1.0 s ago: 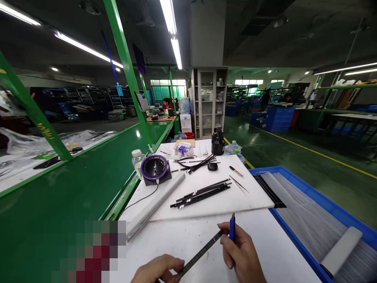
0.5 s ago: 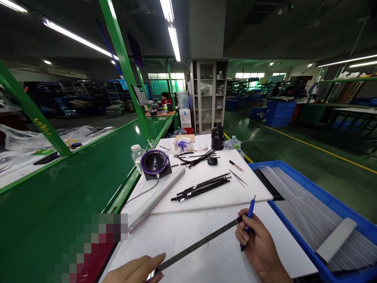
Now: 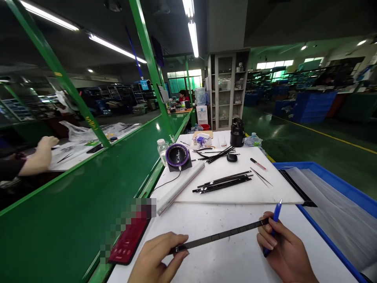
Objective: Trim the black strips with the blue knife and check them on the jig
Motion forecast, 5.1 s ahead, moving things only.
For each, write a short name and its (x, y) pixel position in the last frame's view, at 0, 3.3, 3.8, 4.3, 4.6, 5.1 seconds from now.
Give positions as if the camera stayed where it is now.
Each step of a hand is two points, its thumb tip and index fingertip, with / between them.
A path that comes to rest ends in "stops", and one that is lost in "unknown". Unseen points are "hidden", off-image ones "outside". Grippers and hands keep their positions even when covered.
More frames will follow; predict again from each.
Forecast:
black plastic strip: (221, 235) hidden outside stops
blue craft knife: (274, 224) outside outside stops
right hand: (269, 219)/(266, 216) outside/(211, 275) outside/(207, 282) outside/(207, 282) outside/(208, 282) outside

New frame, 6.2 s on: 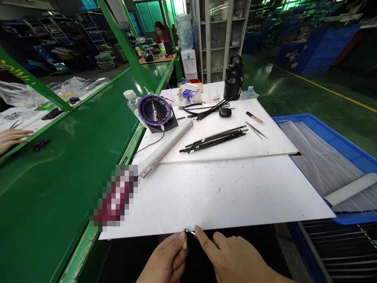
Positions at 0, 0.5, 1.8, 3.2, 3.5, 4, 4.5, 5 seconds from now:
blue craft knife: (197, 237) (204, 240) (203, 240) (194, 235) (201, 240) (194, 235) (194, 235) (200, 240)

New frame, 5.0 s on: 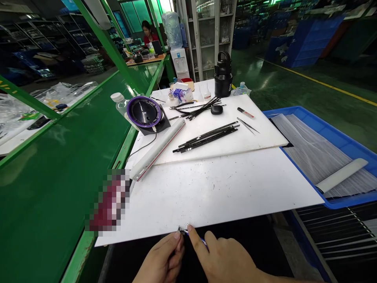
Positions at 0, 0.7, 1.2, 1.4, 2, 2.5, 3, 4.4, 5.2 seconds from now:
blue craft knife: (197, 237) (199, 236) (190, 232) (198, 236) (190, 232) (197, 236) (191, 234) stops
right hand: (208, 257)/(190, 228) (213, 262)/(190, 225) (211, 262)/(190, 225) (207, 264)/(190, 225) (212, 257)/(189, 225) (209, 264)/(190, 226) (215, 261)/(190, 225) (213, 262)/(190, 225) (212, 263)/(190, 225)

